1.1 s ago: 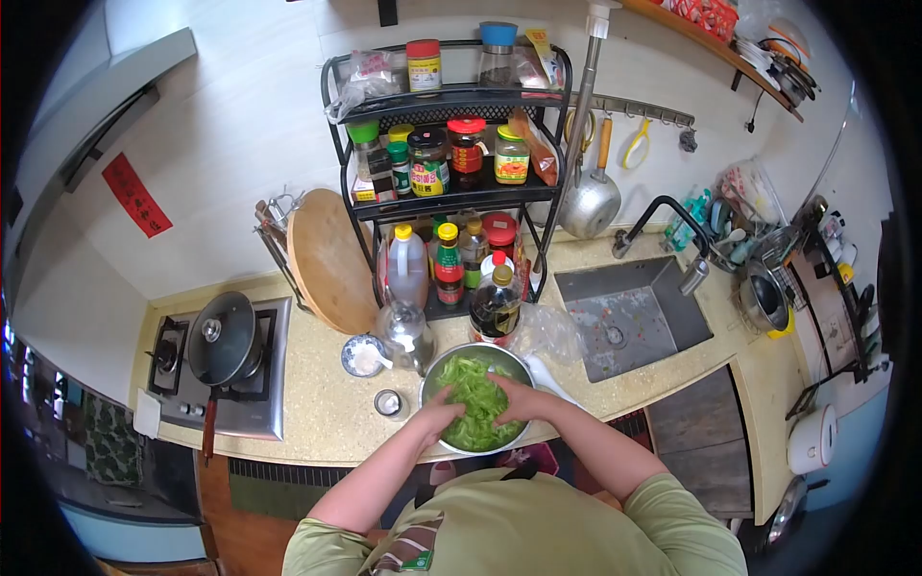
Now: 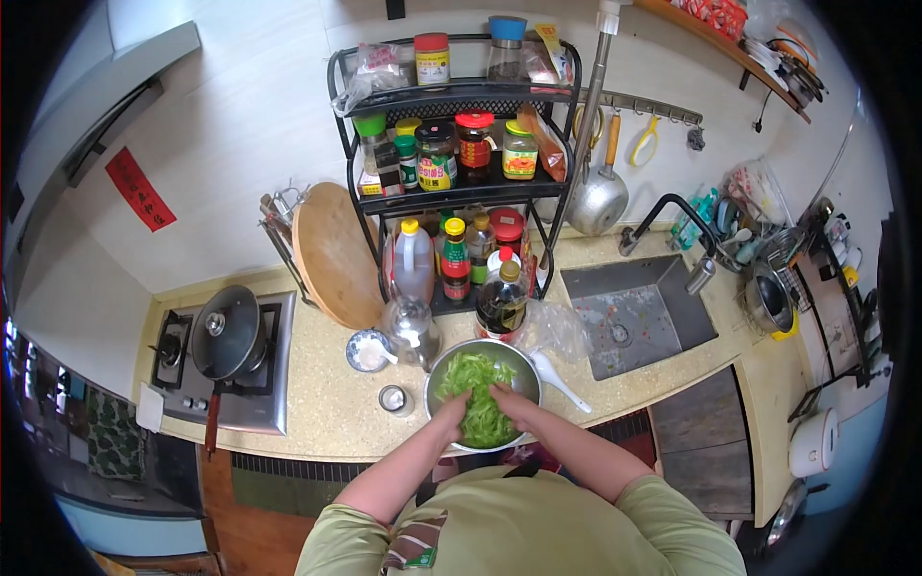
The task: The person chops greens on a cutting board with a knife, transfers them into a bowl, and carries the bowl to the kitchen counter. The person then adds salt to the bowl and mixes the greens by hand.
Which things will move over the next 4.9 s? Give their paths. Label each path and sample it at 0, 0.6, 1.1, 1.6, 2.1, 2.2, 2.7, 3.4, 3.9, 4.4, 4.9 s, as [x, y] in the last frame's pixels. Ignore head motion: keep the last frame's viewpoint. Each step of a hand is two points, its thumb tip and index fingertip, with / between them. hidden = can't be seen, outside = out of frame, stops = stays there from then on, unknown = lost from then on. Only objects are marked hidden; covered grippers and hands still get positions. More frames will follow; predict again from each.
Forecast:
left hand: [467, 389]/[477, 393] [467, 375]/[476, 380] [465, 379]/[484, 386] [459, 384]/[475, 387] [461, 381]/[479, 386] [457, 383]/[476, 388] [468, 380]/[480, 384] [449, 370]/[451, 370] [468, 398]/[475, 390] [470, 373]/[476, 373] [467, 390]/[471, 389]
right hand: [486, 387]/[491, 383] [495, 386]/[494, 373] [491, 378]/[481, 382] [501, 377]/[504, 374] [493, 383]/[485, 382] [498, 386]/[494, 379] [487, 376]/[483, 376] [480, 358]/[481, 355] [500, 397]/[491, 391] [477, 378]/[476, 375] [504, 386]/[508, 376]

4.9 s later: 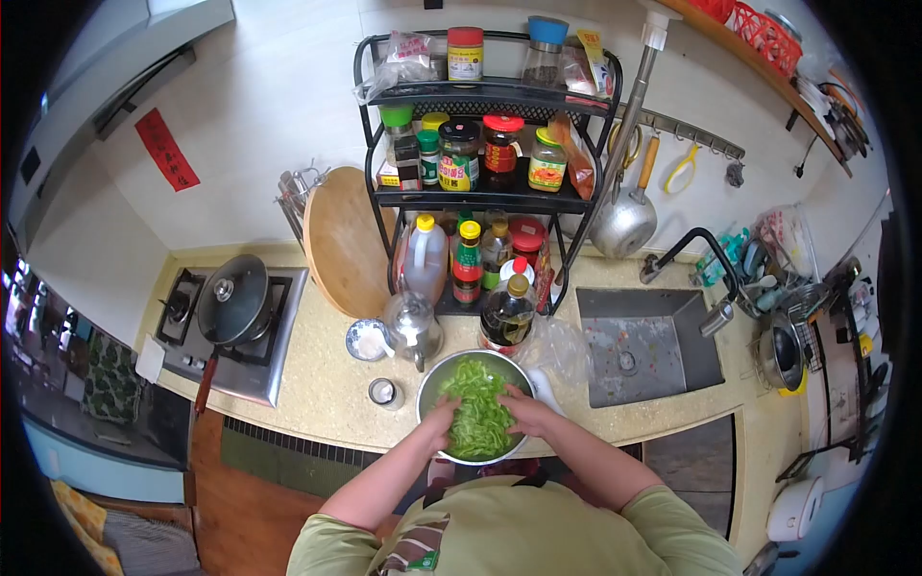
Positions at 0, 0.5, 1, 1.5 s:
right hand: [496, 398]/[503, 388] [477, 404]/[470, 386] [489, 393]/[492, 389] [485, 402]/[478, 388]

